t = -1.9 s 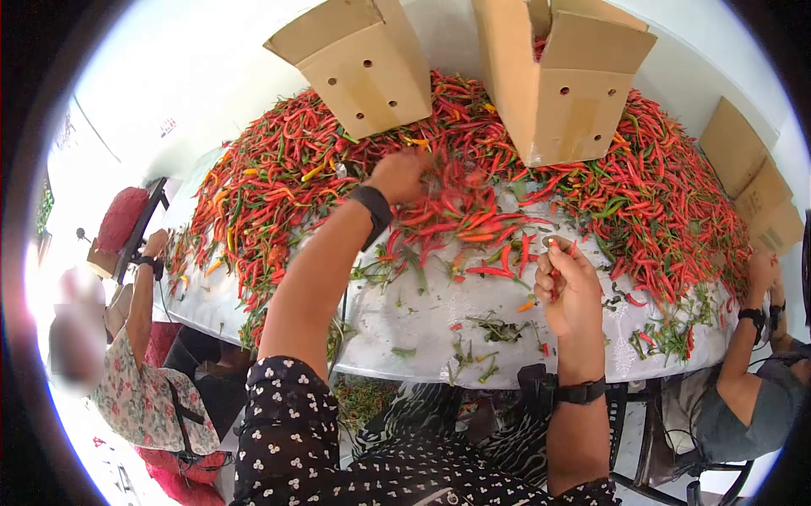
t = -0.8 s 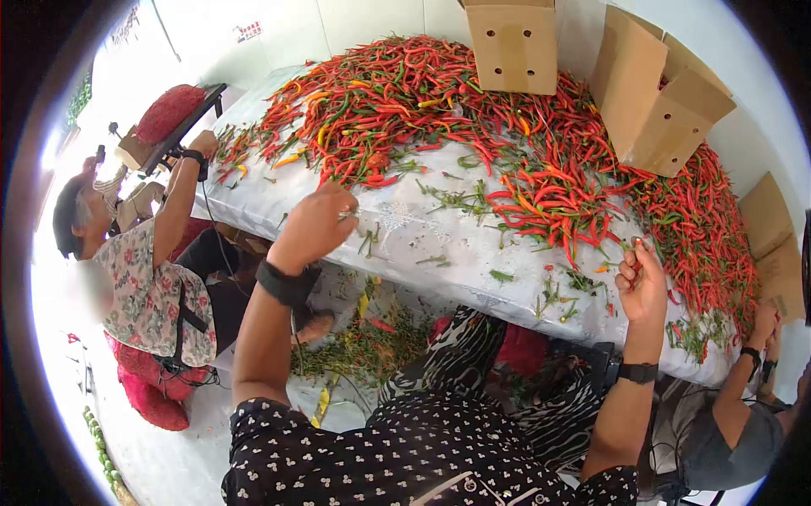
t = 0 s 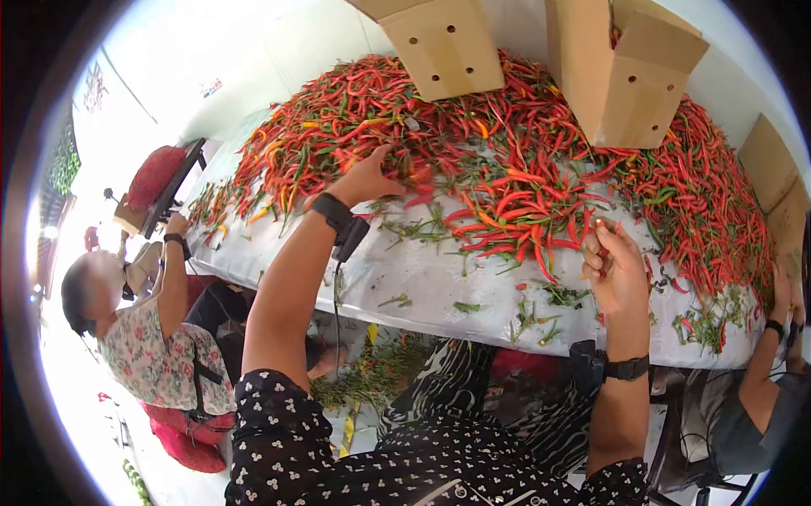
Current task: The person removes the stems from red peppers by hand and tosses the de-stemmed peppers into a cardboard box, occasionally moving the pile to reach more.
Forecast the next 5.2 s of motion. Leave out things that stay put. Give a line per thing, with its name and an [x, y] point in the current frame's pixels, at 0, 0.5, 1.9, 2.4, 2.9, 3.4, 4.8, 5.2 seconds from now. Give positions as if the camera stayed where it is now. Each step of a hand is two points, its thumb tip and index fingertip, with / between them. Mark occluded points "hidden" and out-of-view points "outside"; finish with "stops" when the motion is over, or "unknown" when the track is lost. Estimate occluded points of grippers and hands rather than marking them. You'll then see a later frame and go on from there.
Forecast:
handful of loose red peppers: [403, 164] [451, 168] hidden hidden hidden hidden hidden hidden
curled green pepper: hidden hidden hidden hidden hidden [523, 166] [577, 233] [560, 251]
damaged orange-red pepper: hidden hidden hidden hidden hidden [536, 157] [596, 232] [586, 243]
left hand: [402, 192]/[388, 146] [429, 174]/[433, 152] [497, 178]/[502, 155] [487, 181]/[481, 174] [494, 178]/[499, 162] [519, 168]/[526, 147] [562, 232]/[564, 232] [551, 242]/[554, 243]
right hand: [603, 229]/[598, 224] [609, 235]/[604, 230] [614, 221]/[591, 221] [593, 226]/[585, 226] [595, 229]/[588, 228] [588, 233]/[583, 232] [578, 236]/[578, 230] [571, 249]/[573, 246]

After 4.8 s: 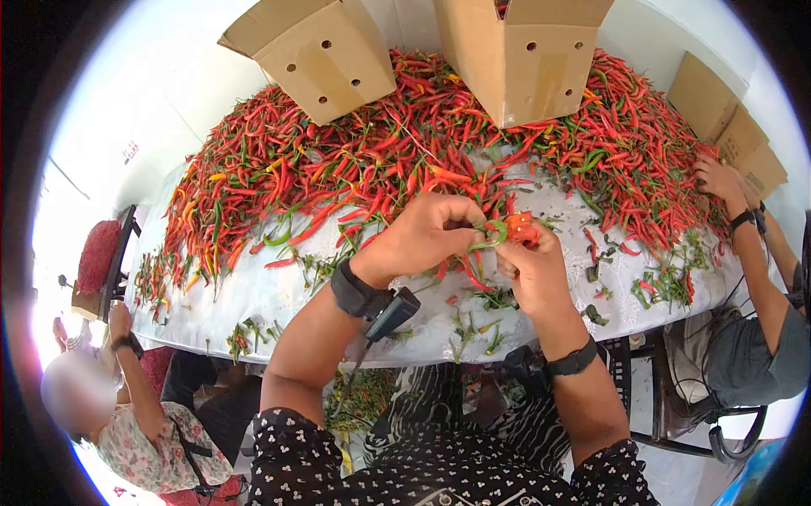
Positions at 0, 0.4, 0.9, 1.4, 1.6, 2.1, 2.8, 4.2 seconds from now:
small bunch of red peppers: [527, 237] [522, 251] [622, 263] [668, 343] [576, 250] [523, 230] [509, 257] [492, 245]
curled green pepper: [495, 233] [478, 259] [469, 241] [484, 242] [481, 227] [461, 217] [400, 280] hidden
damaged orange-red pepper: [517, 226] [507, 243] [606, 254] hidden hidden hidden hidden hidden
left hand: [478, 237]/[481, 235] [467, 253]/[470, 252] [455, 243]/[462, 242] [467, 238]/[471, 237] [465, 229]/[467, 229] [472, 221]/[476, 215] [414, 311]/[417, 309] [376, 208]/[378, 217]
right hand: [497, 237]/[496, 229] [491, 254]/[493, 249] [590, 264]/[587, 254] [644, 348]/[652, 351] [537, 255]/[545, 250] [492, 233]/[490, 228] [481, 273]/[479, 264] [455, 249]/[450, 249]

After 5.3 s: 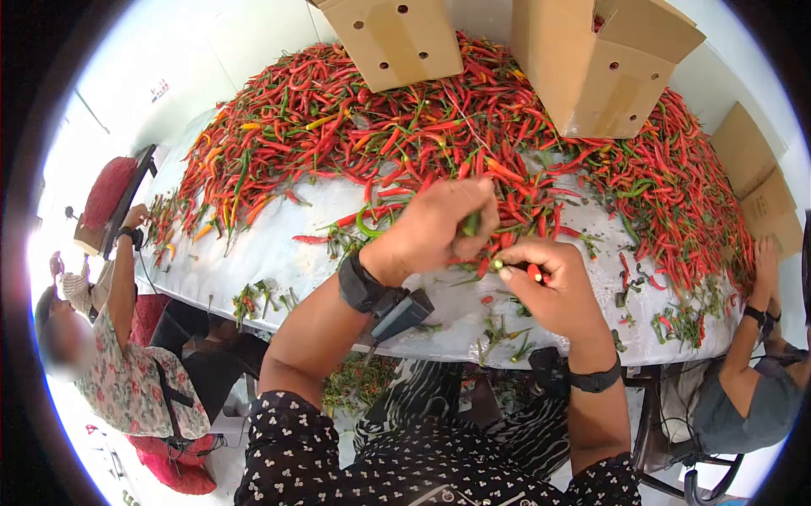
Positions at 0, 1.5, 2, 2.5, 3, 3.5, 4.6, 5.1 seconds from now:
small bunch of red peppers: [533, 272] [543, 251] [558, 244] [555, 251] [545, 268] [584, 242] stops
bunch of green peppers: [470, 224] [508, 221] [529, 199] [516, 212] [481, 200] [423, 152] [411, 136] [436, 175]
left hand: [483, 187]/[486, 219] [514, 207]/[508, 196] [528, 223]/[531, 217] [527, 219]/[526, 217] [491, 189]/[496, 202] [435, 146]/[437, 154] [424, 146]/[424, 143] [432, 194]/[434, 172]
right hand: [503, 275]/[503, 264] [510, 247]/[501, 253] [530, 234]/[521, 239] [525, 252]/[515, 254] [516, 267]/[511, 263] [555, 234]/[543, 243] [585, 210]/[571, 219] [581, 211]/[568, 218]

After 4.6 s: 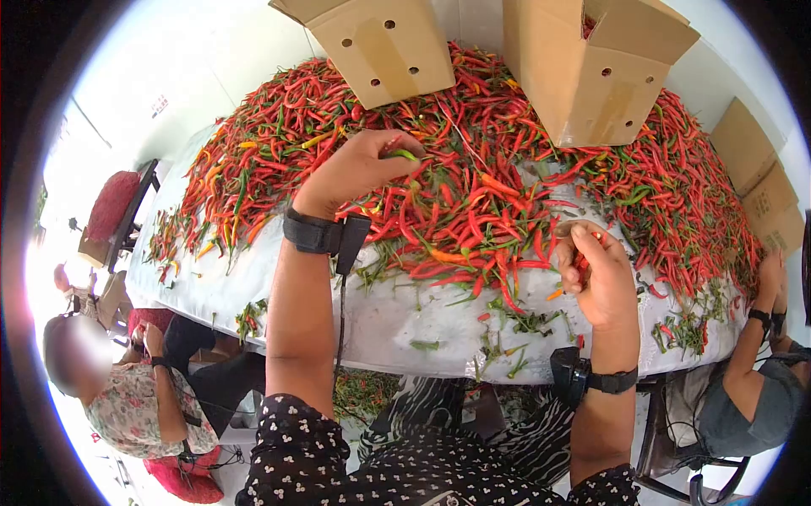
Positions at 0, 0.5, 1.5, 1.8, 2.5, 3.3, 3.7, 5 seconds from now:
small bunch of red peppers: [582, 257] [579, 258] [578, 247] [568, 250] [582, 250] [569, 269] [569, 262] [553, 256]
bunch of green peppers: [402, 156] [430, 193] [490, 200] [507, 228] [524, 230] [435, 177] [381, 203] [497, 226]
left hand: [415, 166]/[416, 162] [426, 212]/[428, 189] [508, 222]/[508, 217] [518, 252]/[520, 244] [537, 252]/[534, 241] [456, 163]/[464, 168] [384, 215]/[386, 199] [515, 237]/[510, 234]
right hand: [578, 227]/[564, 235] [574, 227]/[561, 235] [548, 244]/[543, 240] [536, 249]/[535, 241] [553, 235]/[549, 235] [539, 265]/[538, 277] [578, 222]/[551, 238] [524, 255]/[523, 260]

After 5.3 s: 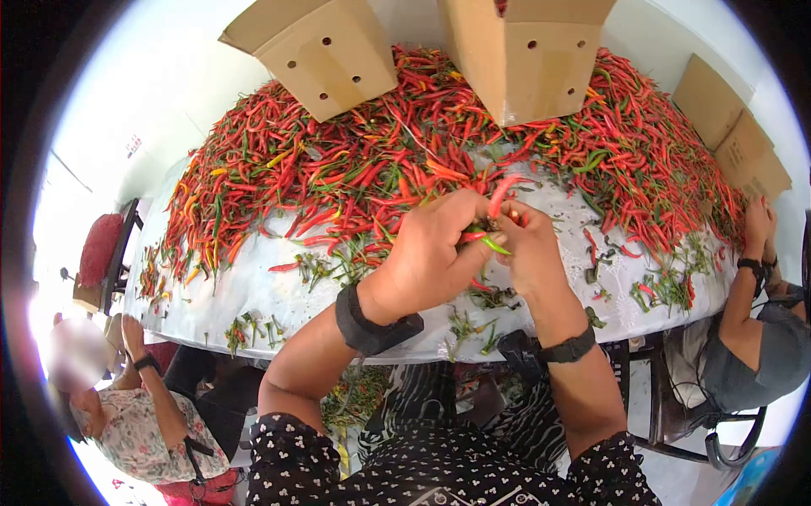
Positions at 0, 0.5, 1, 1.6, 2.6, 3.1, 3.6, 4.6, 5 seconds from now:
small bunch of red peppers: [514, 216] [527, 220] [506, 228] [505, 232] [511, 226] [511, 222] [515, 217] [510, 215] [507, 216]
bunch of green peppers: [488, 240] [648, 293] [414, 178] [435, 178] [440, 209] [460, 213] hidden hidden hidden
slender red pepper: [502, 192] hidden hidden [469, 161] [471, 179] hidden hidden hidden hidden
small yellow-green pepper: hidden hidden hidden [449, 210] [485, 220] [474, 203] hidden hidden hidden
left hand: [497, 239]/[493, 219] [632, 302]/[629, 276] [412, 189]/[407, 182] [455, 188]/[456, 193] [459, 180]/[465, 205] [481, 202]/[492, 212] outside [401, 188]/[394, 180] [448, 199]/[442, 191]
right hand: [485, 216]/[483, 223] [501, 199]/[513, 222] [497, 199]/[498, 209] [502, 197]/[486, 206] [488, 213]/[482, 221] [480, 215]/[477, 198] [487, 217]/[480, 203] [490, 218]/[479, 213] [484, 222]/[475, 214]

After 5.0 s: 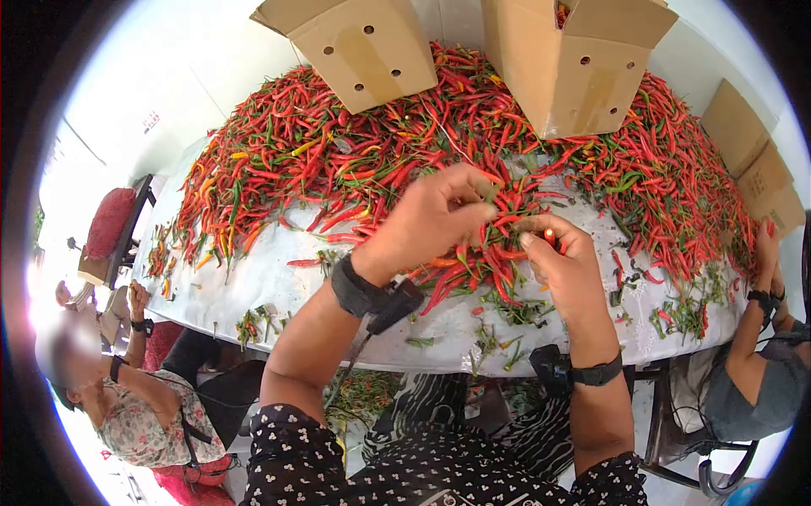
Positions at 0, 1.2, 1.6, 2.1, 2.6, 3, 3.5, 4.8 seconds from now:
small bunch of red peppers: [549, 235] [540, 246] [535, 251] [532, 249] [505, 254] [508, 257] [543, 236] [545, 242]
long yellow-orange pepper: hidden hidden [362, 214] [387, 211] [485, 286] [490, 258] [524, 260] hidden
left hand: [492, 213]/[486, 204] [426, 177]/[438, 174] [368, 196]/[360, 193] [398, 183]/[385, 183] [486, 231]/[473, 232] [491, 237]/[480, 244] [441, 273]/[437, 259] [482, 261]/[489, 245]
right hand: [525, 240]/[516, 230] [519, 250]/[518, 257] [527, 234]/[520, 245] [542, 220]/[520, 228] [487, 261]/[487, 256] [489, 265]/[487, 253] [527, 238]/[525, 231] [526, 232]/[518, 238]

